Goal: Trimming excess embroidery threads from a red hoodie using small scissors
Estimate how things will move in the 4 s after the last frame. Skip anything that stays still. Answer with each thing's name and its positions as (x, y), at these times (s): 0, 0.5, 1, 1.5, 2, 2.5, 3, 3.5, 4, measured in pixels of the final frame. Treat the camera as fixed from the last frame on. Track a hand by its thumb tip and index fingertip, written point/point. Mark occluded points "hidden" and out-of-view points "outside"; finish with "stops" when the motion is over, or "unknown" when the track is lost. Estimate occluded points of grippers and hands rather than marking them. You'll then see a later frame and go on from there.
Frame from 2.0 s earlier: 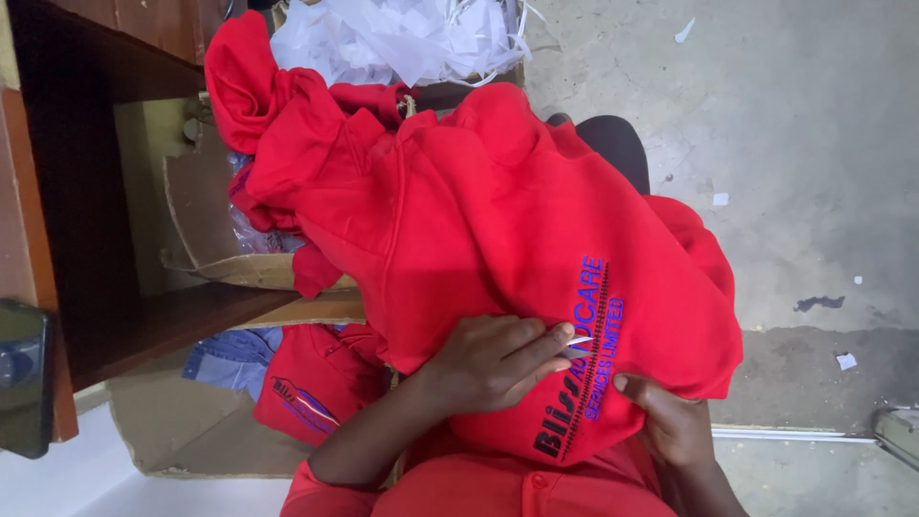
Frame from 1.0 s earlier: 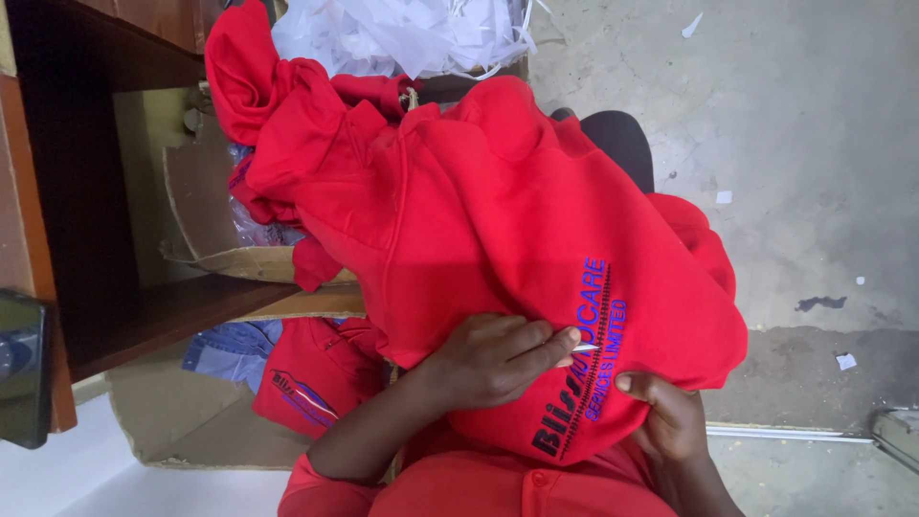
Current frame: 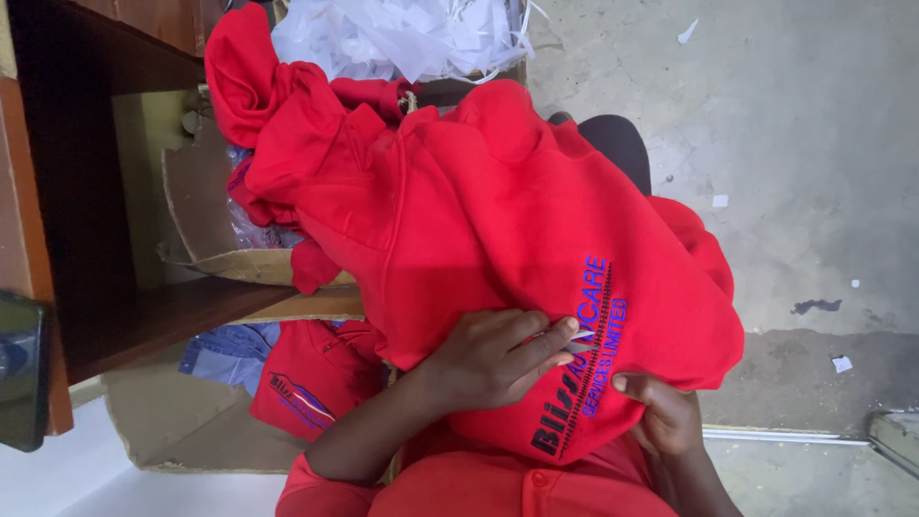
small thread scissors: (577, 342) (584, 339) (583, 339) (563, 345) (568, 347) (567, 338) (568, 340) (560, 355) (562, 355)
left hand: (572, 357)/(572, 325) (568, 349)/(575, 329) (566, 350)/(572, 325) (553, 356)/(555, 327) (559, 357)/(559, 326) (558, 347)/(557, 325) (557, 345)/(555, 325) (550, 366)/(549, 338) (553, 366)/(554, 336)
right hand: (613, 383)/(607, 322) (611, 383)/(601, 330) (612, 382)/(604, 329) (644, 376)/(587, 326) (642, 375)/(583, 322) (639, 378)/(575, 328) (641, 381)/(584, 330) (650, 378)/(611, 319) (650, 380)/(620, 323)

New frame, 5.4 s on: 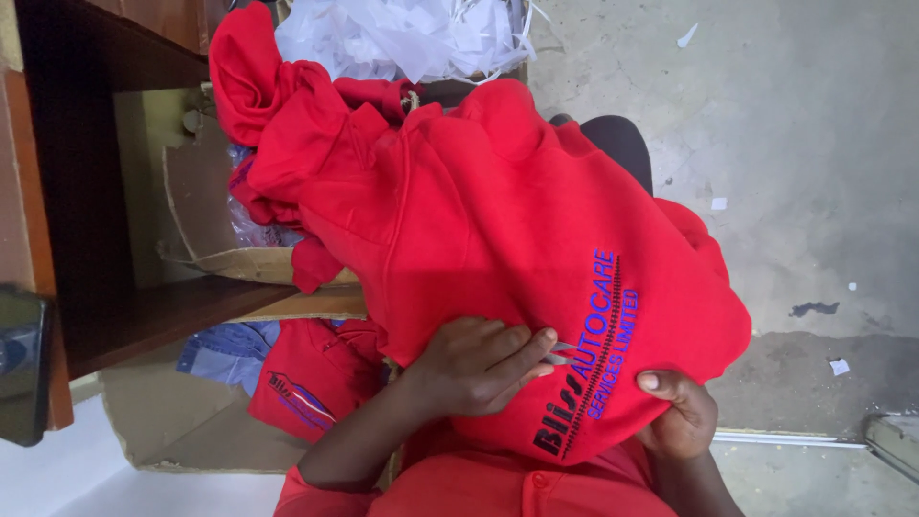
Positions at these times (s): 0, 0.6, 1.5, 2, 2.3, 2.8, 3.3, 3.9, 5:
small thread scissors: (561, 353) (564, 354) (548, 394) (589, 408) (575, 359) (571, 345) (575, 336) stops
left hand: (553, 363)/(550, 334) (555, 364)/(554, 335) (574, 423)/(590, 357) (574, 411)/(612, 396) (554, 369)/(593, 359) (572, 358)/(572, 298) (569, 349)/(570, 307) stops
right hand: (647, 379)/(633, 353) (646, 382)/(611, 333) (620, 372)/(609, 319) (631, 316)/(624, 287) (642, 313)/(625, 277) (645, 329)/(631, 287) (641, 334)/(628, 286) (636, 332)/(599, 294) (636, 341)/(604, 296)

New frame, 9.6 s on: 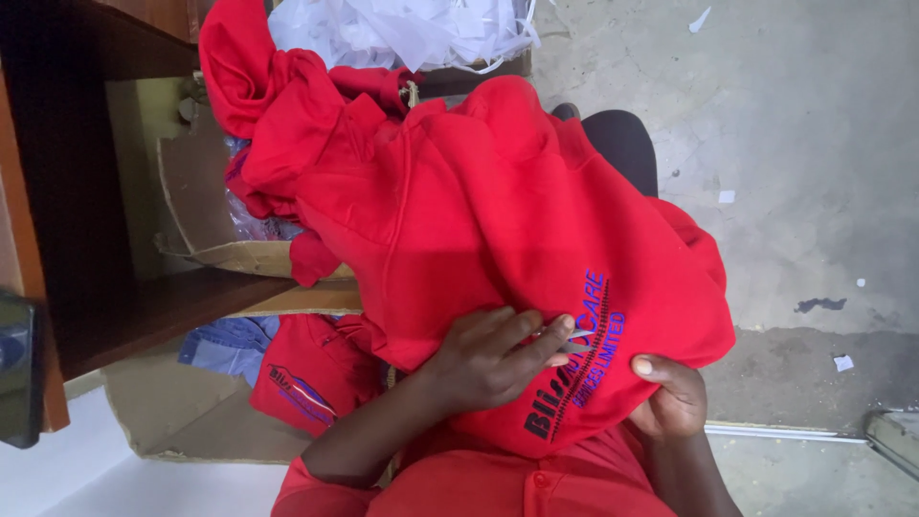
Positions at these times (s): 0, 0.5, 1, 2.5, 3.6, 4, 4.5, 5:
right hand: (635, 362)/(598, 301) (636, 361)/(606, 304) (635, 360)/(607, 306) (622, 355)/(617, 301) (611, 357)/(611, 304) (612, 358)/(618, 302) (616, 364)/(605, 306) (616, 365)/(606, 300)

